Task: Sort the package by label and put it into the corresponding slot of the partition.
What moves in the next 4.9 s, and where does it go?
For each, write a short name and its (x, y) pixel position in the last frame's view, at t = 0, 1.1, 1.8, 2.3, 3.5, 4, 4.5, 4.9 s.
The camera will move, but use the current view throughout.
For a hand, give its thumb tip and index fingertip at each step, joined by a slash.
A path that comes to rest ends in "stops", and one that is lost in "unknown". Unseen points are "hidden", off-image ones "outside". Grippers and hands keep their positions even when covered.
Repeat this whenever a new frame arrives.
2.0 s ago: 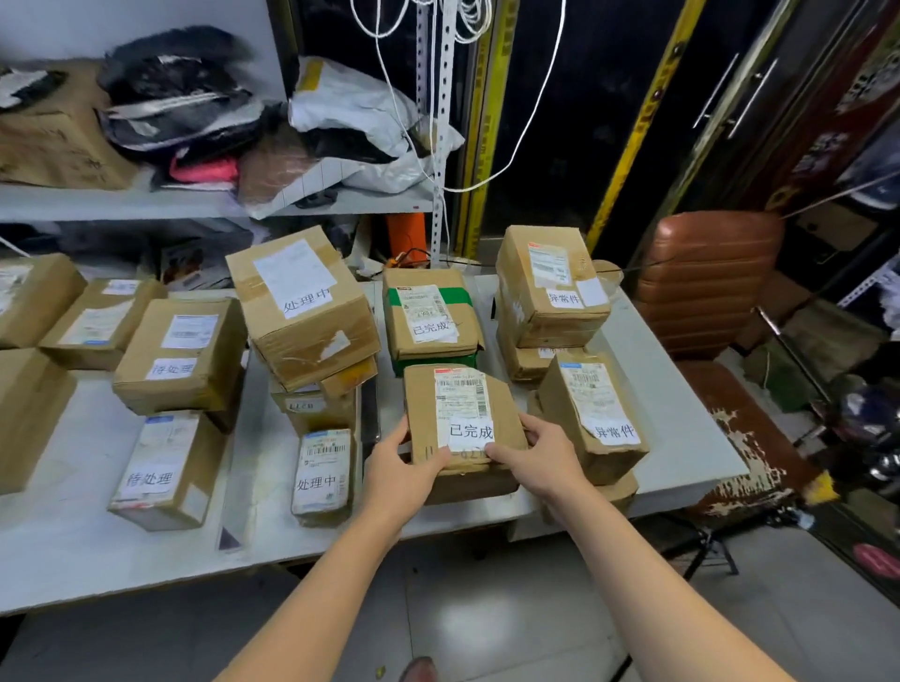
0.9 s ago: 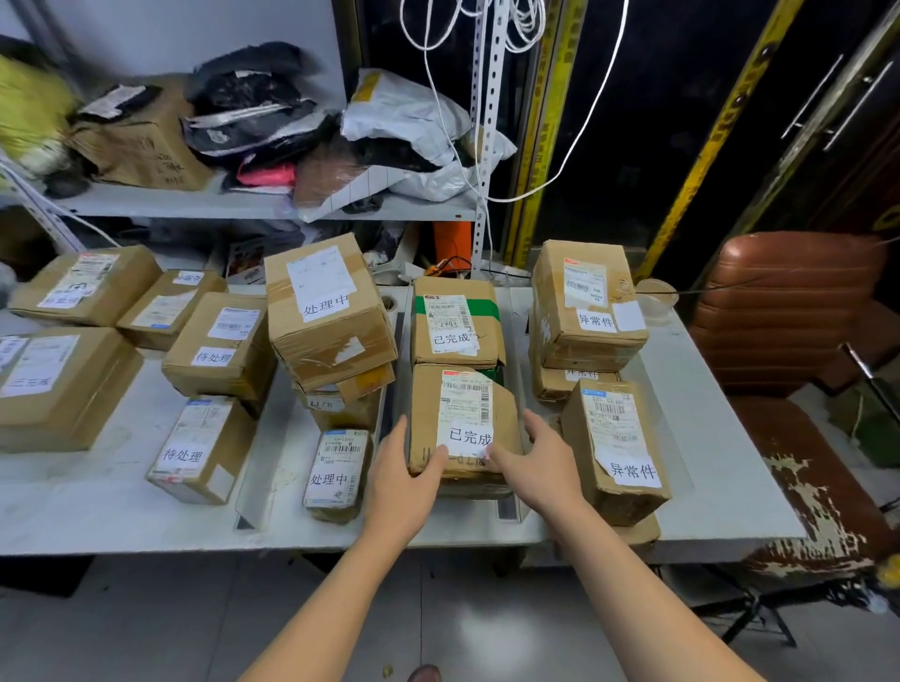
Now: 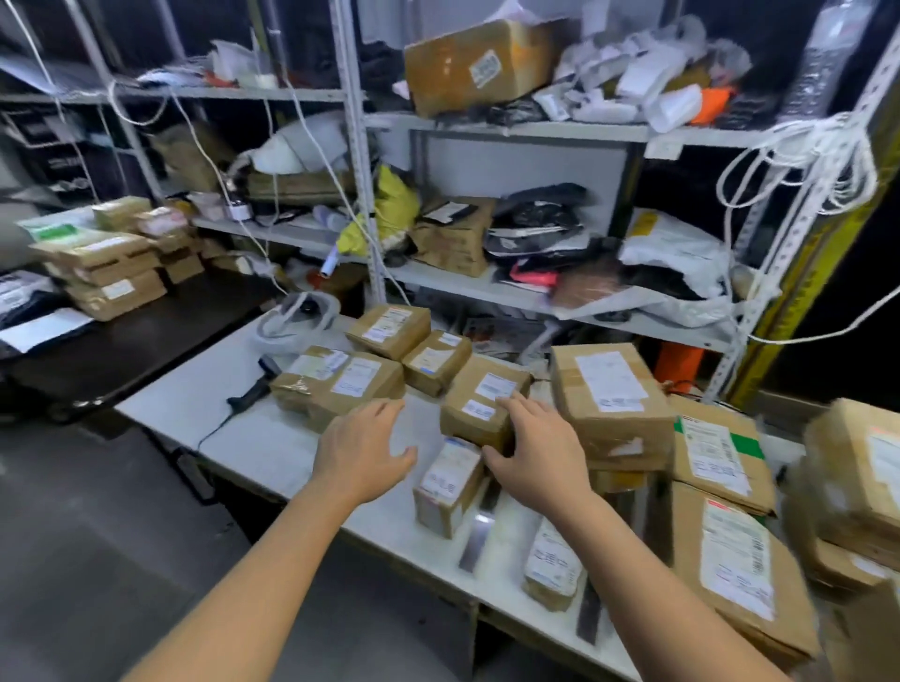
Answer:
long cardboard box labeled 已完成: (359, 391) (359, 391) (362, 404) (346, 418) (603, 588) (790, 532) (742, 468) (717, 478)
left hand: (418, 439)/(403, 392) (329, 381)/(329, 366) (326, 400)/(334, 385) (306, 422)/(321, 393) (535, 608)/(564, 504) (740, 534)/(720, 442) (767, 488)/(729, 421) (756, 501)/(718, 428)
right hand: (484, 440)/(497, 392) (351, 394)/(381, 377) (335, 413)/(352, 393) (308, 417)/(333, 401) (561, 639)/(629, 607) (776, 552)/(843, 516) (795, 494)/(817, 457) (785, 505)/(800, 472)

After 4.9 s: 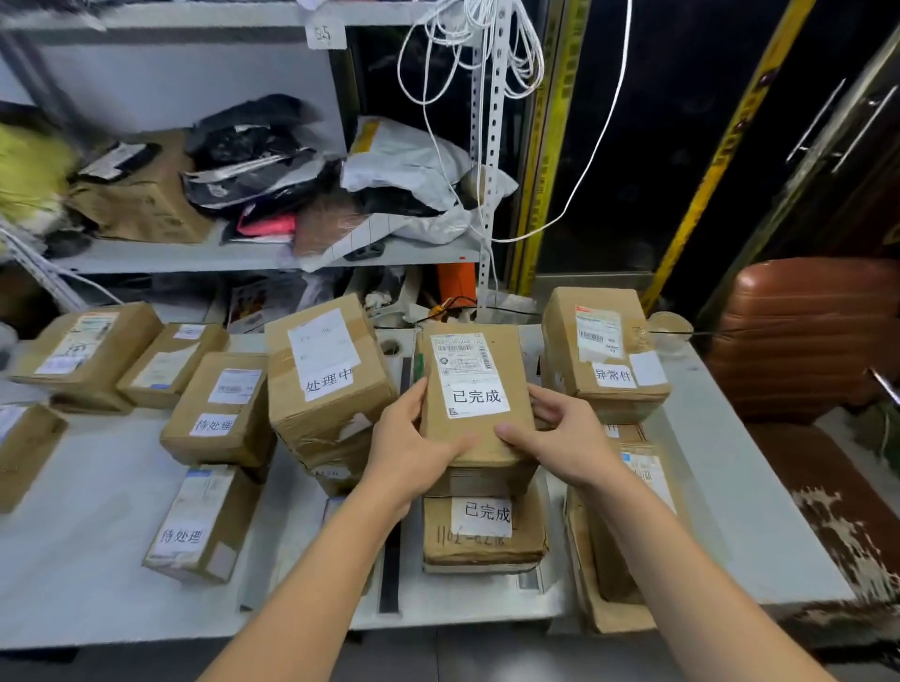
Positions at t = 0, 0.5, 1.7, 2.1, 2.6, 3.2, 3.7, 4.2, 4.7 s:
long cardboard box labeled 已完成: (475, 402) (478, 404) (394, 390) stops
clear-taped cardboard box labeled 待处理: (21, 450) (21, 450) (21, 450) (21, 450) (21, 450) (22, 454) (33, 458) (36, 458) (56, 447)
left hand: (472, 444)/(434, 374) (480, 437)/(432, 371) outside outside outside outside outside outside outside
right hand: (499, 435)/(515, 388) (502, 427)/(534, 376) outside outside outside outside outside outside outside

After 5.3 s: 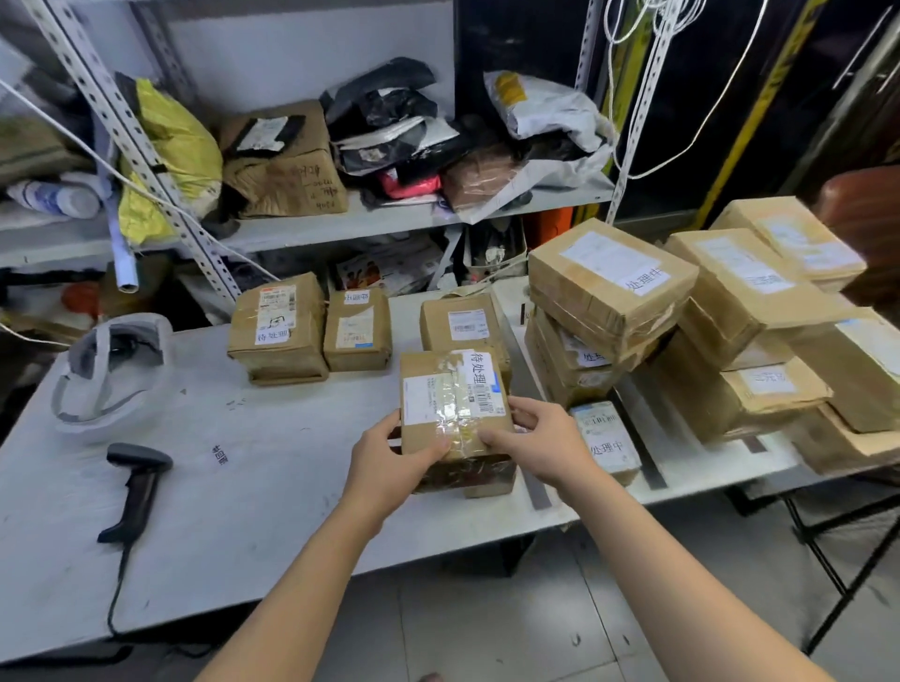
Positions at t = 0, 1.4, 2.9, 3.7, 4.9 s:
clear-taped cardboard box labeled 待处理: (454, 413) (492, 423) (500, 410) stops
cardboard box labeled 待处理 and marked 151: (278, 326) (278, 326) (279, 322) (248, 319) (425, 265)
left hand: (449, 436)/(424, 400) (475, 432)/(428, 399) (255, 332)/(241, 325) (229, 332)/(218, 315) (400, 271)/(386, 258)
right hand: (481, 434)/(489, 403) (518, 404)/(527, 368) (281, 329)/(308, 312) (251, 332)/(283, 313) (445, 272)/(458, 244)

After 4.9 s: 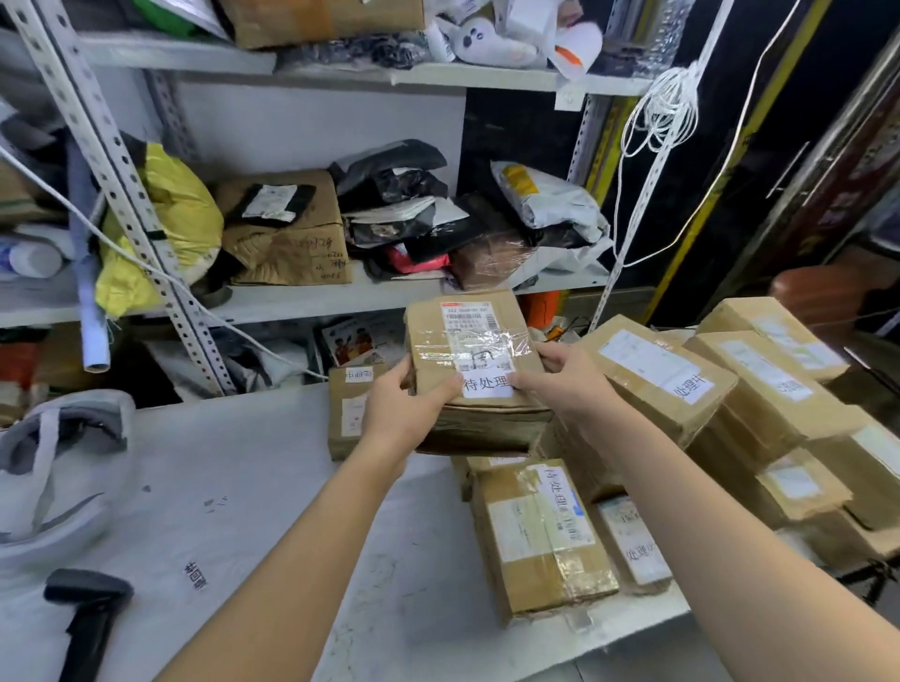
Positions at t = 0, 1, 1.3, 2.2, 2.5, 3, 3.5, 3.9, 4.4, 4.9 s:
cardboard box labeled 待处理 and marked 151: (475, 363) (503, 381) stops
small cardboard box labeled 处理中: (354, 408) (354, 408) (354, 408) (354, 408) (360, 405) (367, 414) (333, 391) (324, 328) (484, 278) (628, 309)
left hand: (464, 377)/(438, 357) (495, 395)/(451, 383) (491, 393)/(441, 377) (335, 397)/(320, 354) (328, 414)/(319, 388) (352, 423)/(340, 403) (319, 401)/(306, 376) (317, 349)/(309, 329) (508, 288)/(483, 258) (644, 316)/(609, 291)
right hand: (511, 379)/(518, 347) (537, 390)/(541, 360) (535, 384)/(539, 352) (373, 401)/(372, 362) (355, 418)/(364, 390) (360, 422)/(377, 409) (332, 405)/(346, 393) (338, 347)/(353, 336) (537, 299)/(543, 285) (678, 317)/(689, 300)

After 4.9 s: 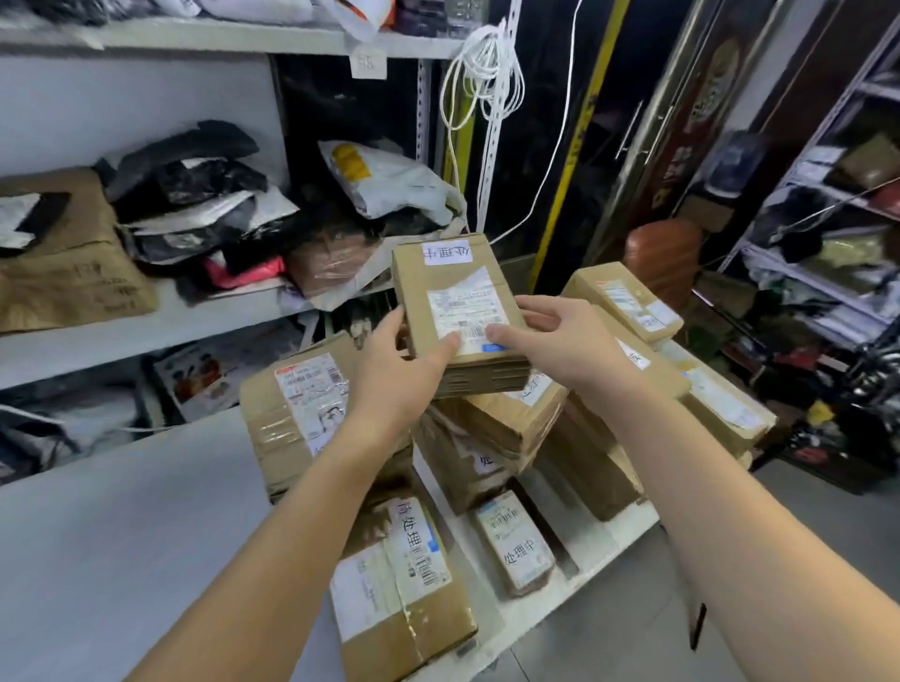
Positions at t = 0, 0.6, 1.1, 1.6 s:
small cardboard box labeled 处理中: (458, 309) (496, 335) (493, 339) (489, 340)
left hand: (452, 329)/(420, 300) (518, 349)/(482, 334) (518, 349)/(473, 341) (512, 349)/(446, 341)
right hand: (487, 326)/(505, 299) (542, 337)/(540, 312) stops

